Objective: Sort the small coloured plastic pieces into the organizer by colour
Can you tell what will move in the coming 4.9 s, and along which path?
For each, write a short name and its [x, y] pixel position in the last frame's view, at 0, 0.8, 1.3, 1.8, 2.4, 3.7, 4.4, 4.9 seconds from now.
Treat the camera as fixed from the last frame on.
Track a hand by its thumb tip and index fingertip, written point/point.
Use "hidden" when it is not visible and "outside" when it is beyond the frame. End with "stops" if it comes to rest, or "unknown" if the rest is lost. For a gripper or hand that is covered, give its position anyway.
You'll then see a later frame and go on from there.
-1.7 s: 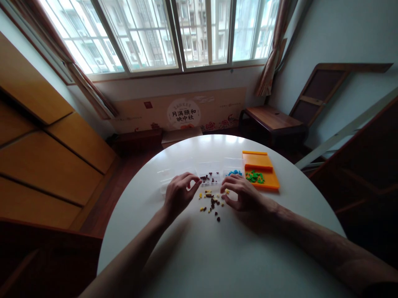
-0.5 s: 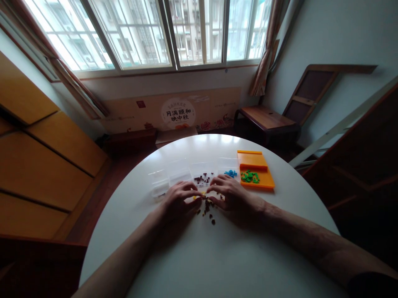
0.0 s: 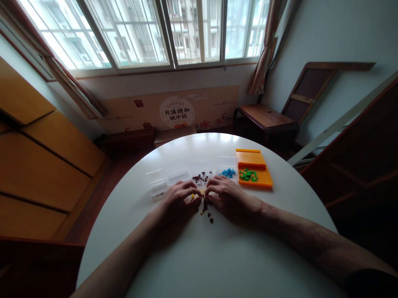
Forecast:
small dark brown plastic piece: [206, 196] [209, 177] hidden hidden hidden hidden hidden hidden
small dark brown plastic piece: hidden hidden hidden [204, 196] [207, 180] hidden hidden hidden
small dark brown plastic piece: hidden hidden hidden hidden hidden [204, 202] [196, 185] hidden
left hand: [198, 197]/[201, 197] [195, 188]/[195, 190] [192, 180]/[192, 179] [196, 192]/[198, 192] [194, 188]/[196, 188] [203, 201]/[204, 198] [195, 186]/[197, 184] [194, 186]/[196, 184]
right hand: [208, 197]/[206, 198] [211, 178]/[210, 180] [211, 184]/[208, 183] [204, 199]/[204, 200] [210, 182]/[208, 184] [214, 185]/[212, 189] [212, 181]/[208, 177] [218, 192]/[216, 192]

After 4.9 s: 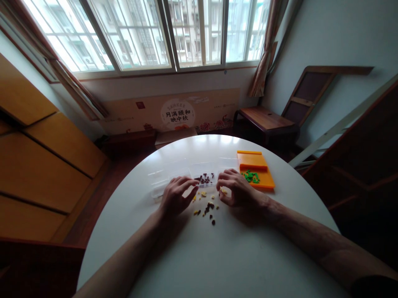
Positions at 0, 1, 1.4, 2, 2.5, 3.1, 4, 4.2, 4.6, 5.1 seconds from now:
small dark brown plastic piece: hidden [205, 207] [198, 186] hidden hidden hidden hidden hidden hidden hidden
small dark brown plastic piece: hidden hidden [209, 205] [209, 205] [212, 203] [212, 186] [211, 181] hidden hidden hidden
left hand: [197, 187]/[199, 185] [206, 208]/[205, 208] [197, 185]/[196, 186] [200, 192]/[199, 194] [203, 207]/[204, 209] [201, 203]/[203, 204] [199, 207]/[200, 207] [199, 193]/[199, 194] [200, 196]/[202, 196] [201, 207]/[202, 206]
right hand: [221, 193]/[219, 193] [215, 185]/[215, 187] [216, 182]/[213, 179] [213, 199]/[212, 199] [211, 207]/[214, 206] [214, 187]/[214, 188] [216, 184]/[212, 184] [214, 191]/[211, 193] [212, 203]/[208, 204] [210, 207]/[208, 206]

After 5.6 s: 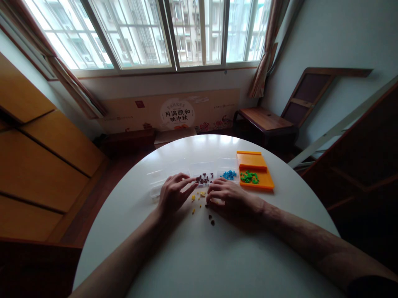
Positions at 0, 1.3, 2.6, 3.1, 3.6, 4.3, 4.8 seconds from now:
dark brown round plastic piece: [213, 223] [213, 223] [213, 223] [213, 223] [213, 223] [210, 215] [208, 209]
small dark brown plastic piece: [210, 217] [210, 217] [210, 217] [210, 217] [210, 217] [195, 177] hidden
dark brown plastic block: [208, 203] [212, 177] hidden hidden hidden hidden hidden
left hand: [195, 183]/[195, 180] [204, 206]/[207, 205] [199, 191]/[198, 193] [207, 216]/[209, 211] [208, 217]/[211, 217] [194, 178]/[195, 178] [192, 182]/[193, 183]
right hand: [210, 203]/[209, 205] [215, 180]/[213, 180] [210, 197]/[210, 198] [212, 184]/[213, 185] [216, 179]/[214, 178] [213, 226]/[212, 215] [209, 209]/[210, 211]

